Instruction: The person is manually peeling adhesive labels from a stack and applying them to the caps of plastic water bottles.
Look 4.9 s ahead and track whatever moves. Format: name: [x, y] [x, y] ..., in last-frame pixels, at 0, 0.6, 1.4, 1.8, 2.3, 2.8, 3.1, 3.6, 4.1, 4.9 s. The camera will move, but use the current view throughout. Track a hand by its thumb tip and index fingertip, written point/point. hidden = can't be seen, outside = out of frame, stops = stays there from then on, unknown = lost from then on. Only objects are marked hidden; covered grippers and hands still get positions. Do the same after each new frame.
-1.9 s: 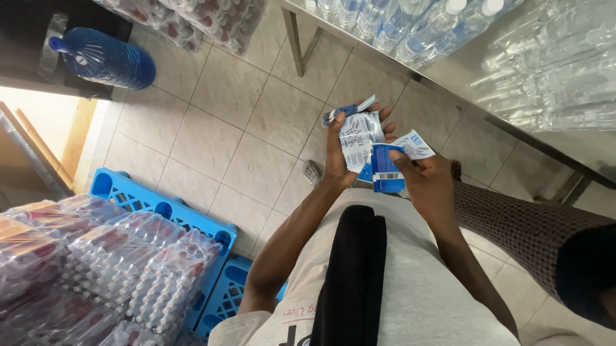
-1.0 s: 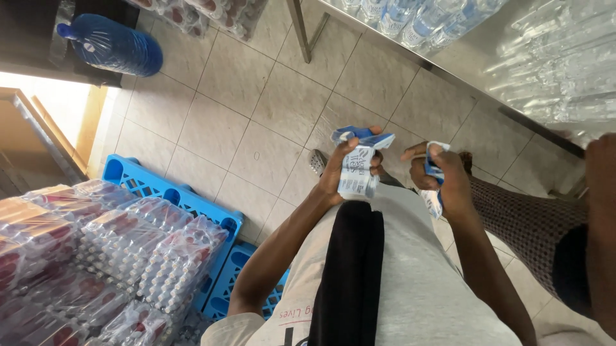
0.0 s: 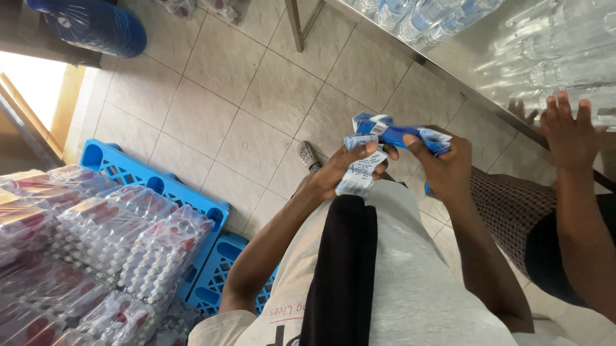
stack of blue and white bottle labels: [360, 170] [363, 160] [364, 152] [365, 151] [370, 152] [372, 160] [367, 160] [369, 155] [372, 157] [382, 172]
small bunch of loose blue and white labels: [412, 137] [411, 129] [406, 140] [407, 140] [415, 137] [404, 155] [399, 172] [456, 171] [466, 171] [442, 151]
left hand: [376, 144]/[390, 143] [375, 133]/[394, 127] [377, 127]/[392, 108] [374, 119]/[392, 102] [379, 120]/[392, 127] [387, 128]/[408, 112] [375, 134]/[402, 119] [368, 142]/[396, 127] [376, 138]/[401, 129] [397, 161]/[413, 148]
right hand: [405, 138]/[413, 144] [414, 132]/[418, 133] [399, 141]/[404, 137] [399, 137]/[404, 134] [413, 138]/[415, 143] [407, 148]/[403, 137] [398, 170]/[391, 156] [440, 158]/[447, 164] [455, 152]/[463, 183] [410, 166]/[407, 149]

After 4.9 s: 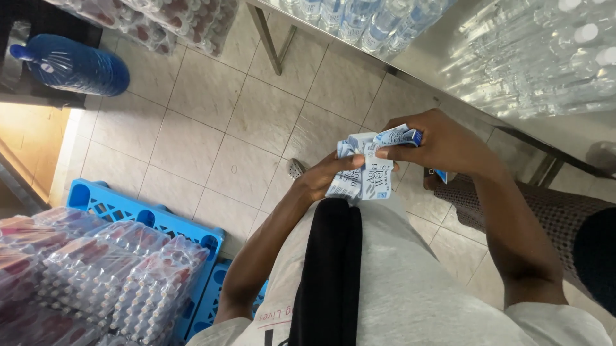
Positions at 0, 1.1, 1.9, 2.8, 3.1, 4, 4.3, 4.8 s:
stack of blue and white bottle labels: [358, 169] [360, 175] [338, 156] [329, 154] [325, 158] stops
small bunch of loose blue and white labels: [409, 141] [452, 140] [392, 168] [358, 165] [357, 165] [364, 170] [362, 172] [350, 167]
left hand: [371, 157]/[385, 145] [375, 162]/[388, 161] [324, 136]/[352, 117] [336, 139]/[343, 116] [318, 136]/[340, 117] [298, 142]/[334, 117] [290, 143]/[332, 114] [334, 147]/[334, 117]
right hand: [382, 158]/[378, 144] [413, 180]/[372, 179] [363, 161]/[376, 162] [332, 151]/[339, 150] [327, 153]/[331, 147] [339, 155]/[346, 158] [336, 154]/[347, 161] [326, 151]/[332, 151]

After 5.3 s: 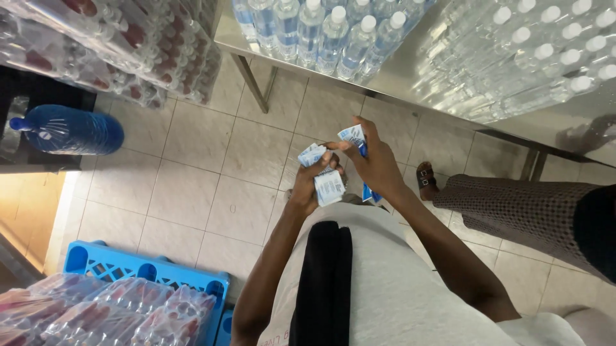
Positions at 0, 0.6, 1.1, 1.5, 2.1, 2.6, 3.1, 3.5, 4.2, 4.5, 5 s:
stack of blue and white bottle labels: [323, 176] [353, 176] [359, 164] [369, 161] [373, 163] [367, 165] [376, 155] [394, 148] [391, 143] [375, 138] [368, 140]
small bunch of loose blue and white labels: [360, 154] [370, 129] [373, 121] [387, 117] [390, 120] [400, 121] [400, 126] [416, 117] [419, 134] [416, 137] [412, 145]
left hand: [329, 154]/[337, 145] [374, 164]/[368, 153] [379, 158]/[373, 149] [386, 166]/[381, 149] [387, 151]/[383, 149] [382, 147]/[381, 145] [388, 138]/[390, 134] [408, 129]/[408, 125] [407, 135]/[404, 125] [364, 111]/[391, 125] [362, 130]/[389, 112]
right hand: [342, 141]/[353, 120] [387, 109]/[352, 121] [394, 106]/[358, 124] [405, 99]/[392, 90] [423, 101]/[398, 84] [413, 103]/[403, 97] [411, 124]/[409, 117] [417, 112]/[419, 106] [418, 128]/[412, 115] [437, 154]/[424, 157] [418, 151]/[414, 155]

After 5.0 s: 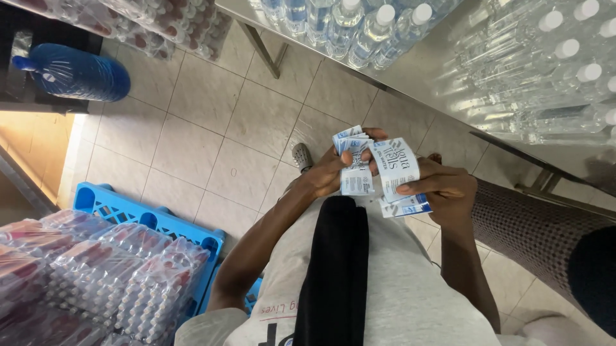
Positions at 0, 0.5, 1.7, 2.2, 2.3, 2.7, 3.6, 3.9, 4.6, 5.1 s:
stack of blue and white bottle labels: [354, 162] [348, 156] [340, 162] [338, 159] [337, 158] [339, 162] [327, 162] [338, 168] [344, 168] [325, 163]
small bunch of loose blue and white labels: [399, 178] [369, 200] [370, 179] [369, 183] [369, 182] [374, 181] [380, 202] [436, 179] [384, 190] [399, 208]
left hand: [347, 155]/[386, 132] [348, 160]/[368, 120] [348, 143]/[365, 136] [351, 144]/[356, 137] [350, 141]/[354, 135] [338, 135]/[357, 139] [334, 147]/[341, 129] [347, 156]/[360, 137] [349, 153]/[368, 139] [337, 147]/[345, 136]
right hand: [404, 185]/[400, 189] [362, 186]/[356, 176] [362, 163]/[363, 169] [354, 165]/[363, 181] [352, 169]/[363, 183] [361, 172]/[370, 181] [372, 182]/[384, 198] [436, 167]/[435, 178] [371, 172]/[380, 186] [377, 173]/[381, 194]

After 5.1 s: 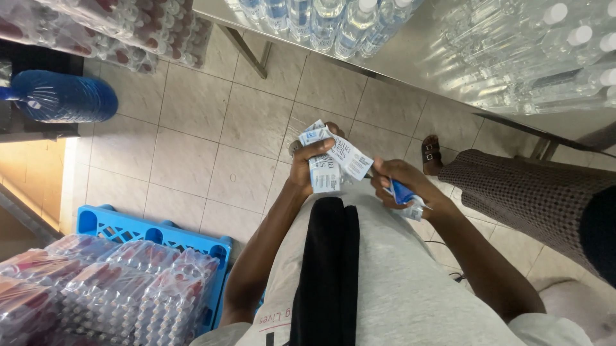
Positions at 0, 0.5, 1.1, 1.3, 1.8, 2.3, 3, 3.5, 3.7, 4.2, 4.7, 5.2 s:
stack of blue and white bottle labels: [322, 159] [332, 160] [324, 153] [322, 156] [341, 165] [340, 163] [330, 161] [332, 154] [332, 153] [350, 163] [341, 166] [326, 164]
small bunch of loose blue and white labels: [402, 195] [385, 195] [360, 193] [381, 175] [379, 173] [381, 167] [391, 151] [355, 176] [363, 172] [407, 145] [359, 148] [358, 144]
left hand: [333, 141]/[340, 129] [344, 142]/[355, 132] [336, 146]/[343, 124] [330, 150]/[343, 121] [358, 155]/[366, 126] [363, 151]/[362, 147] [329, 136]/[351, 131] [343, 137]/[351, 130] [345, 133]/[357, 130] [366, 148]/[373, 147] [363, 150]/[361, 154] [345, 141]/[342, 148]
right hand: [377, 163]/[383, 183] [363, 157]/[360, 165] [339, 159]/[339, 170] [377, 136]/[364, 146] [361, 140]/[366, 158] [376, 146]/[365, 152] [378, 135]/[377, 136] [343, 147]/[345, 126] [357, 136]/[348, 124] [430, 99]/[403, 97] [363, 101]/[353, 97] [347, 138]/[368, 108]

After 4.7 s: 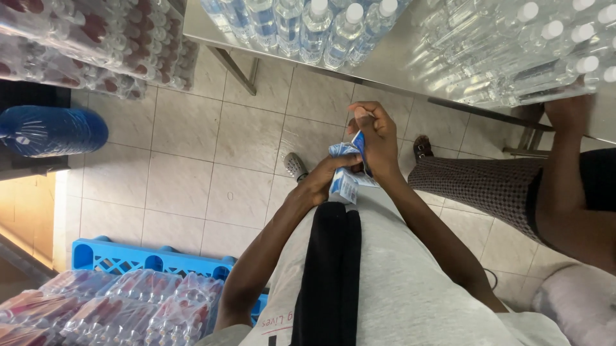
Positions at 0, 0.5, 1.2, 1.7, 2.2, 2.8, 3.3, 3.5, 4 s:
stack of blue and white bottle labels: [345, 173] [329, 173] [327, 175] [319, 184] [310, 167] [312, 163] [333, 182] [331, 191] [337, 179]
left hand: [365, 155]/[363, 160] [346, 148]/[344, 156] [322, 150]/[344, 157] [318, 163]/[340, 160] [324, 163]/[323, 125] [317, 149]/[318, 127] [277, 166]/[340, 147] [290, 191]/[341, 151] [338, 171]/[342, 146]
right hand: [361, 109]/[350, 106] [349, 145]/[365, 115] [334, 169]/[334, 144] [314, 179]/[312, 151] [323, 166]/[317, 149] [312, 173]/[307, 168] [338, 198]/[330, 186] [342, 204]/[334, 192] [348, 193]/[347, 177]

